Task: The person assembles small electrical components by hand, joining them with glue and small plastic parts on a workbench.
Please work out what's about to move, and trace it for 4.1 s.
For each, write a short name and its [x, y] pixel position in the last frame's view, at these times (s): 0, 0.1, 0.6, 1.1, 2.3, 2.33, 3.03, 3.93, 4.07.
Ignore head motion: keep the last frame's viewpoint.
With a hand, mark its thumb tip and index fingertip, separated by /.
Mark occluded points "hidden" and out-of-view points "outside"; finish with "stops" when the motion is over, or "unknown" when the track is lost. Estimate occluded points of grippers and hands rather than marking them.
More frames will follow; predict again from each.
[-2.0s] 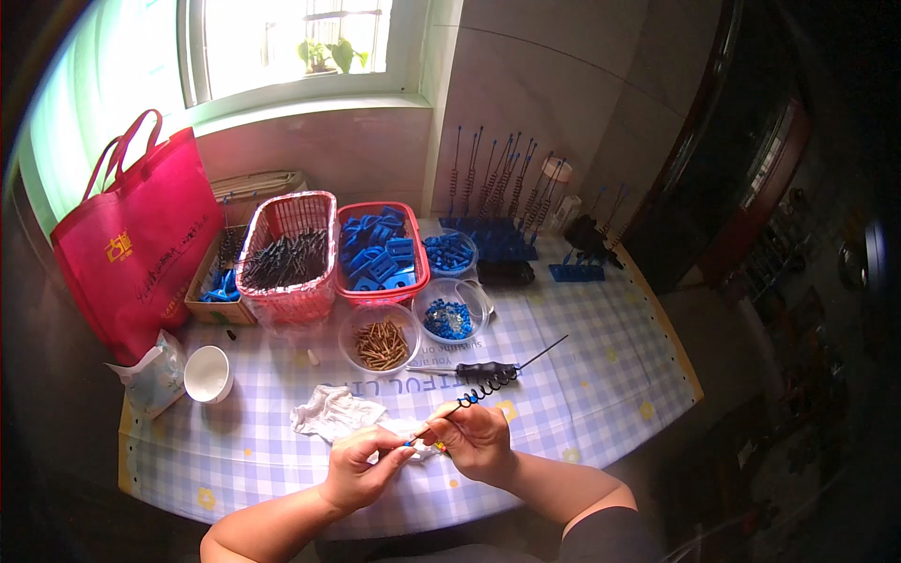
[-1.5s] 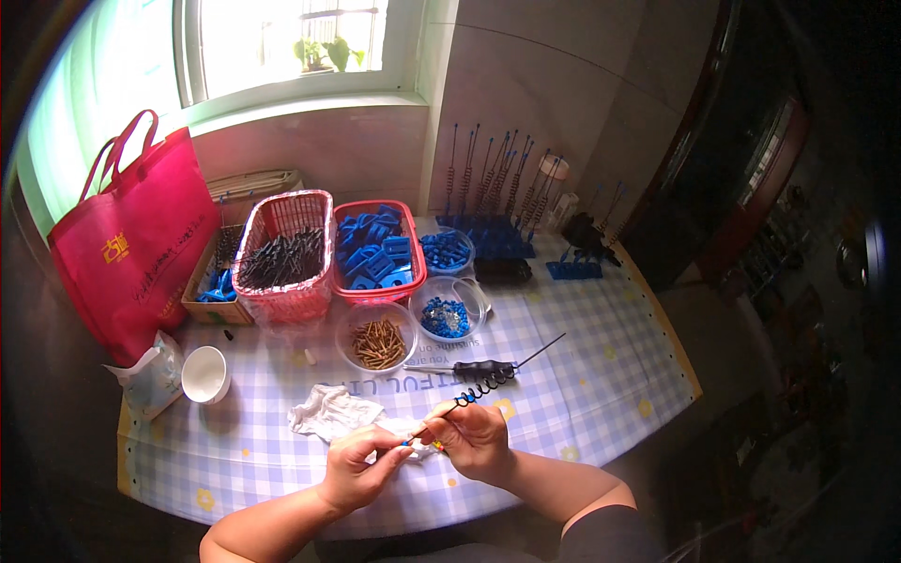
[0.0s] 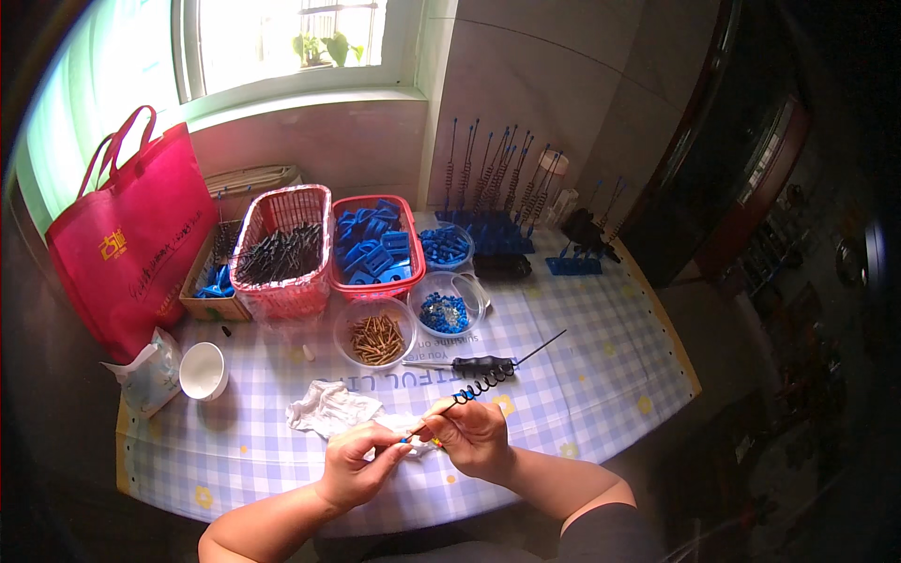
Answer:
black coiled wire antenna: hidden hidden [477, 370] [463, 346] [434, 457] [433, 456] [386, 411] [353, 404] [355, 405]
tiny blue tip cap: [404, 441] [404, 439] [405, 432] [407, 433] hidden hidden [366, 301] [312, 293] [315, 293]

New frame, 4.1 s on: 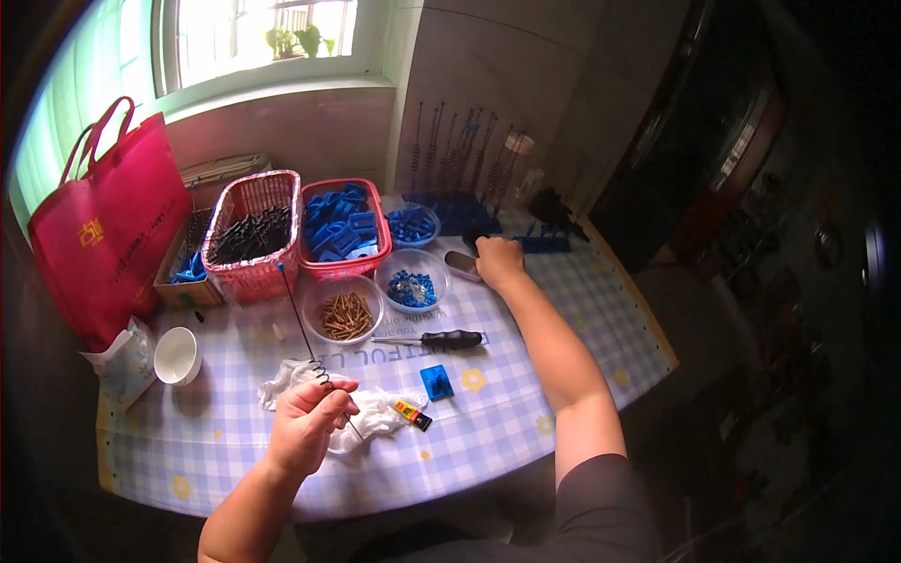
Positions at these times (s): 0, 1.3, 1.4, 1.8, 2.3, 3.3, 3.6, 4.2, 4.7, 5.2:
black coiled wire antenna: [324, 380] [318, 376] [317, 375] [342, 391] [376, 415] [419, 370] [428, 372] [510, 295] [474, 307] [476, 317]
tiny blue tip cap: [282, 267] [274, 265] [274, 266] [321, 274] [393, 305] [507, 284] [519, 293] [615, 284] [574, 272] [582, 292]
left hand: [340, 395]/[349, 386] [333, 390]/[344, 379] [333, 389]/[344, 380] [356, 405]/[367, 396] [386, 438]/[395, 429] [376, 414]/[386, 419] [379, 417]/[389, 422] [364, 396]/[370, 384] [391, 226]/[390, 227] [403, 239]/[411, 239]
right hand: [476, 261]/[482, 254] [484, 260]/[494, 226] [484, 259]/[494, 225] [490, 290]/[491, 271] [404, 397]/[385, 379] [425, 370]/[411, 346] [406, 408]/[388, 393] [476, 304]/[469, 294] [448, 317]/[443, 303] [444, 328]/[441, 314]

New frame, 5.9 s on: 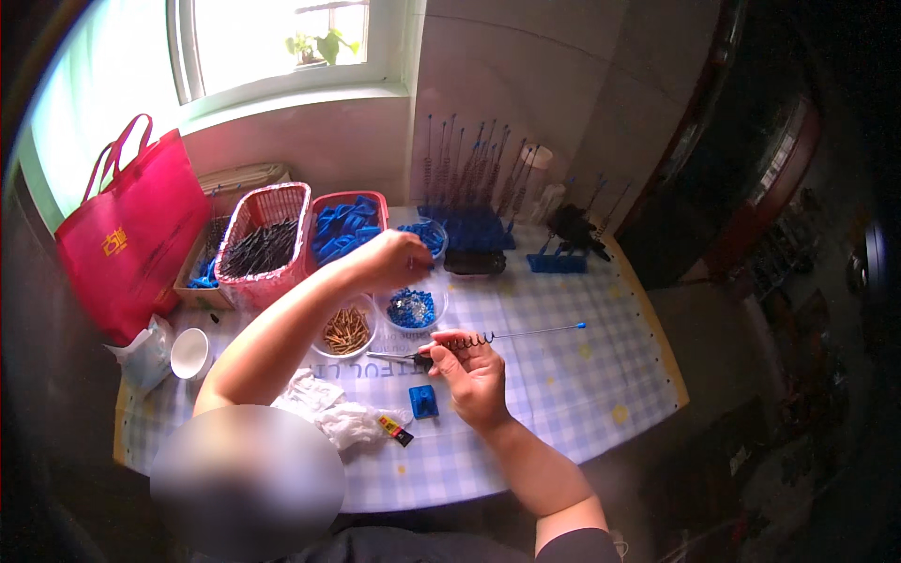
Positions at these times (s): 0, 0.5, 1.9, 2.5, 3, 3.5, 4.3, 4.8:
black coiled wire antenna: [466, 342] [439, 377] [443, 386] [435, 392] [437, 391] [431, 405] [418, 389] [449, 441]
tiny blue tip cap: [580, 325] [560, 336] [566, 369] [559, 376] [561, 372] [559, 395] [517, 358] [542, 424]
blue cone-shaped sleeve: hidden [367, 399] [360, 403] [363, 404] [367, 406] [378, 412] [380, 406] [409, 451]
left hand: [419, 273]/[422, 267] [372, 409]/[380, 399] [354, 409]/[370, 393] [356, 405]/[377, 394] [359, 407]/[380, 399] [367, 416]/[387, 407] [366, 415]/[380, 412] [395, 452]/[404, 458]
right hand: [433, 351]/[432, 338] [409, 396]/[404, 379] [410, 399]/[404, 380] [403, 405]/[399, 388] [405, 406]/[402, 388] [396, 417]/[391, 400] [398, 405]/[389, 392] [426, 490]/[431, 475]

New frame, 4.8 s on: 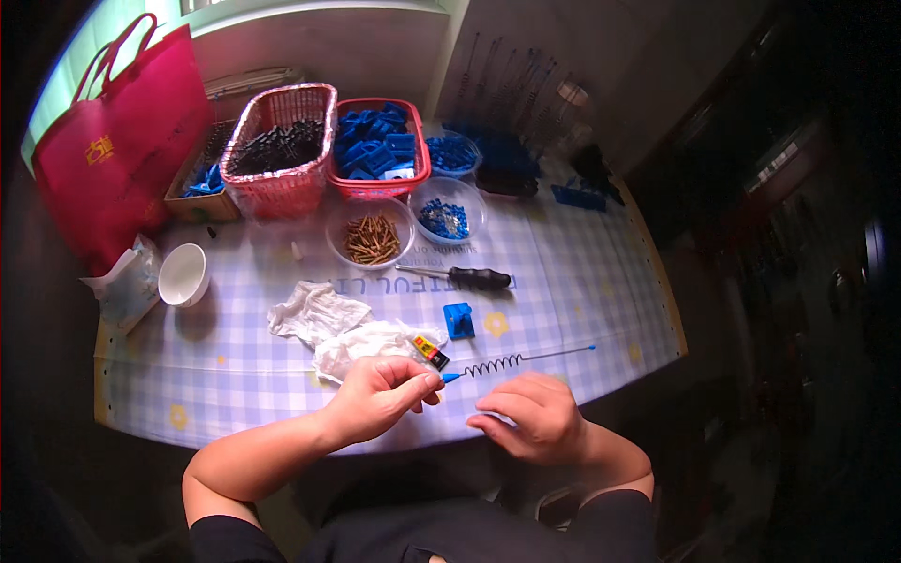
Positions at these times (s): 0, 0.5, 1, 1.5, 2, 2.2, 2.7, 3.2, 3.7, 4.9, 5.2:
black coiled wire antenna: [494, 365] [505, 383] [518, 337] stops
tiny blue tip cap: [591, 346] [579, 369] [581, 327] [575, 332] [575, 332] [575, 332] [575, 332] [575, 332] [575, 332] hidden hidden
blue cone-shaped sleeve: [450, 377] [460, 397] [484, 344] stops
blue square plastic base: [459, 321] [459, 321] [459, 321] [459, 321] [407, 315] [394, 320] [363, 297] [355, 294] [364, 304] [365, 315] [365, 315]
yellow and black glue tube: [428, 350] [428, 350] [428, 350] [428, 350] [428, 350] [428, 350] [423, 349] [433, 319] [433, 292] [423, 284] [422, 282]
left hand: [433, 379]/[440, 386] [448, 397]/[448, 405] [426, 349]/[423, 340] [396, 322]/[396, 310] [410, 334]/[408, 299] [405, 332]/[409, 309] [375, 306]/[382, 287] [367, 296]/[370, 276] [380, 303]/[379, 288] [388, 311]/[388, 297] [389, 311]/[389, 298]
right hand: [472, 420]/[480, 402] [470, 398]/[466, 388] [491, 349]/[489, 342] [481, 331]/[480, 311] [431, 321]/[426, 305] [416, 327]/[416, 310] [431, 357]/[445, 345] [440, 333]/[442, 327] [450, 297]/[451, 287] [458, 289]/[449, 271] [456, 288]/[448, 272]

